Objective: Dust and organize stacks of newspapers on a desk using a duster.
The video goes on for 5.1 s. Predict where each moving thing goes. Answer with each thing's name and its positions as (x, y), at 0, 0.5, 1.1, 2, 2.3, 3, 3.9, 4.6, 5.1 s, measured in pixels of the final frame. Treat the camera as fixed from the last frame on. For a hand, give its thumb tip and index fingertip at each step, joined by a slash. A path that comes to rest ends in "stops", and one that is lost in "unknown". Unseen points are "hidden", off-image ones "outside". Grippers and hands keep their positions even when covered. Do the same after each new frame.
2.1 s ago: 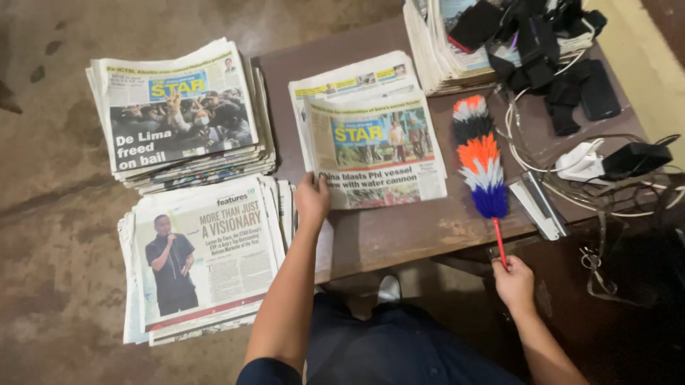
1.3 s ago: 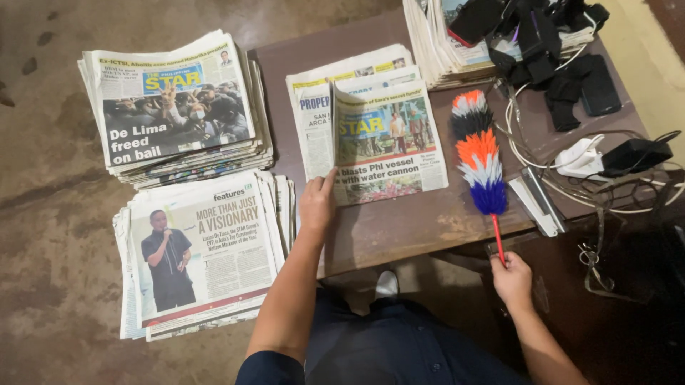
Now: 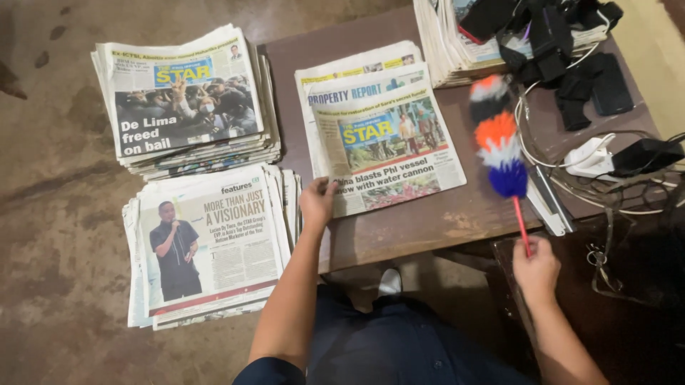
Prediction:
multicolored feather duster with red handle: (503, 156) (511, 150) (502, 122) (507, 157) (507, 156) (508, 154) (508, 153) (505, 154) (380, 192)
Philippine Star newspaper with 'China blasts Phl vessel' headline: (390, 153) (387, 157) (455, 206) (400, 183) (401, 185) (405, 184) (407, 188) (398, 170) (391, 175)
left hand: (335, 186)/(328, 182) (331, 193)/(326, 190) (335, 143)/(334, 130) (361, 186)/(328, 177) (349, 197)/(341, 185) (357, 210)/(347, 193) (358, 222)/(354, 204) (347, 188)/(346, 173) (344, 182)/(320, 162)
right hand: (520, 243)/(528, 243) (516, 236)/(528, 230) (512, 234)/(523, 233) (516, 235)/(523, 232) (515, 235)/(522, 234) (517, 233)/(524, 231) (516, 233)/(523, 229) (515, 233)/(522, 228) (442, 248)/(432, 233)

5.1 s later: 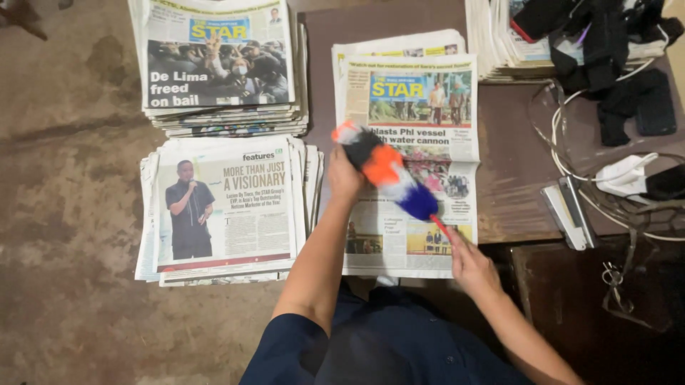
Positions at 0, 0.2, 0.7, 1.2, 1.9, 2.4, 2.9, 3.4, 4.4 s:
multicolored feather duster with red handle: (398, 182) (454, 129) (406, 117) (411, 202) (542, 162) (444, 173) (370, 170) (309, 179) (479, 200)
Philippine Star newspaper with 'China blasts Phl vessel' headline: (411, 166) (410, 159) (407, 159) (402, 157) (405, 158) (362, 170) (339, 160) (338, 154) (336, 154)
left hand: (362, 168)/(340, 145) (352, 161)/(341, 135) (403, 221)/(398, 199) (420, 267)/(424, 244) (435, 253)/(425, 249) (269, 246)/(273, 246) (237, 259)/(237, 262) (241, 260)/(235, 264) (236, 256)/(211, 284)
right hand: (454, 246)/(447, 229) (485, 214)/(479, 193) (448, 197)/(439, 174) (487, 260)/(473, 242) (528, 260)/(536, 242) (464, 260)/(464, 241) (435, 243)/(430, 237) (401, 208)/(382, 196) (489, 288)/(491, 269)

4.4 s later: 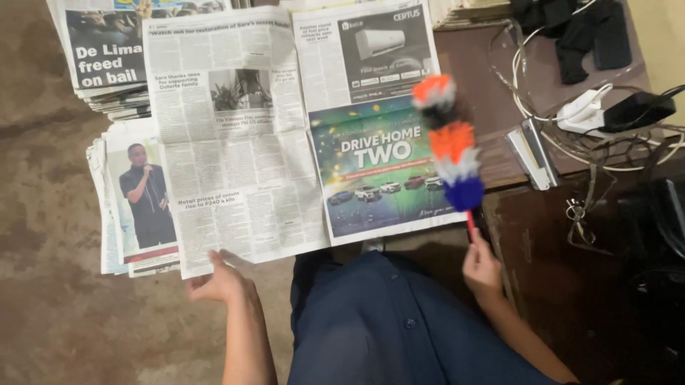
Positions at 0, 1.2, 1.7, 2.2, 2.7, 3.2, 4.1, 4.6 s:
multicolored feather duster with red handle: (456, 163) (508, 123) (415, 132) (319, 181) (286, 178) (410, 132) (483, 105) (510, 116)
Philippine Star newspaper with 'China blasts Phl vessel' headline: (309, 130) (304, 128) (323, 133) (312, 131) (314, 135) (315, 131) (312, 130) (307, 131)
left hand: (216, 244)/(193, 276) (411, 214)/(394, 210) (265, 223)/(272, 228) (224, 252)/(235, 263) (225, 256)/(234, 265) (223, 249)/(220, 259) (396, 233)/(401, 222) (387, 236)/(382, 234)
right hand: (471, 248)/(472, 229) (500, 226)/(507, 210) (444, 216)/(444, 194) (404, 222)/(393, 213) (375, 187)/(362, 178) (456, 207)/(452, 189) (491, 208)/(497, 188) (505, 216)/(513, 197)

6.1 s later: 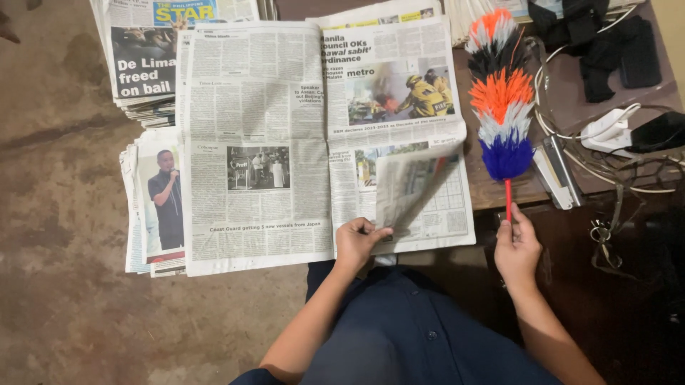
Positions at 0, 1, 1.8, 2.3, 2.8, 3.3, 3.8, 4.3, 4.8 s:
multicolored feather duster with red handle: (504, 120) (434, 147) (404, 149) (405, 149) (253, 129) (263, 141) (303, 188) (522, 137) (534, 111)
left hand: (391, 233)/(377, 231) (253, 255)/(261, 254) (200, 195)/(208, 197) (207, 135)/(201, 142) (210, 167)/(214, 172) (203, 169)/(207, 174) stops
right hand: (506, 223)/(513, 205) (472, 229)/(469, 213) (450, 232)/(447, 213) (439, 236)/(439, 218) (326, 206)/(308, 181) (318, 200)/(320, 235) (373, 258)/(355, 239) (522, 242)/(532, 213) (486, 206)/(499, 197)

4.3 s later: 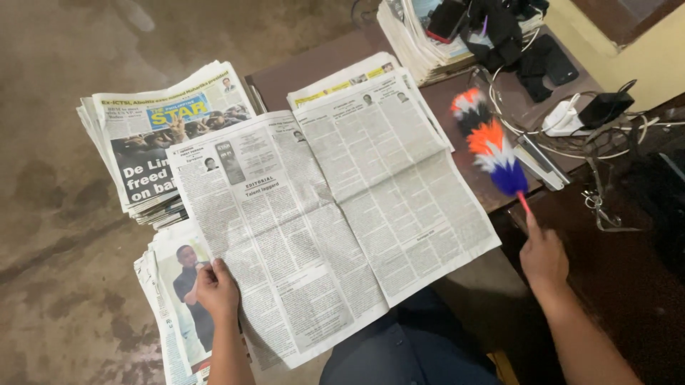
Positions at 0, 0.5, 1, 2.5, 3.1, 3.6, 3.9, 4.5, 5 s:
multicolored feather duster with red handle: (496, 157) (501, 136) (501, 136) (501, 136) (245, 252) (320, 179) (446, 170) (488, 173) (494, 141)
right hand: (532, 242)/(530, 215) (487, 221)/(493, 210) (489, 217)/(493, 219) (508, 202)/(540, 185) (355, 271)/(334, 263) (393, 256)/(386, 248) (474, 255)/(475, 240) (525, 265)/(526, 240) (487, 216)/(494, 207)

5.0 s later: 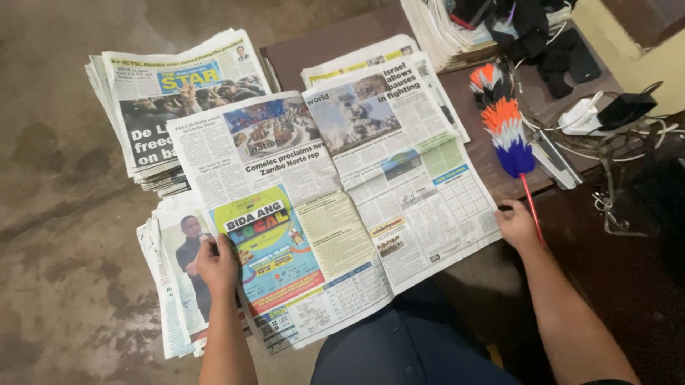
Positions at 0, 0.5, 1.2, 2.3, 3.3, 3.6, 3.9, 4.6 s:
multicolored feather duster with red handle: (510, 137) (510, 137) (510, 137) (510, 137) (447, 126) (327, 271) (417, 197) (505, 130)
left hand: (222, 236)/(223, 243) (222, 237)/(223, 244) (204, 223)/(233, 221) (224, 228)/(221, 233) (215, 231)/(219, 236) stops
right hand: (493, 214)/(502, 205) (500, 205)/(504, 206) (337, 244)/(331, 239) (503, 207)/(531, 195) (462, 204)/(459, 186) (418, 287)/(396, 272) (452, 288)/(447, 280) (516, 209)/(515, 197)

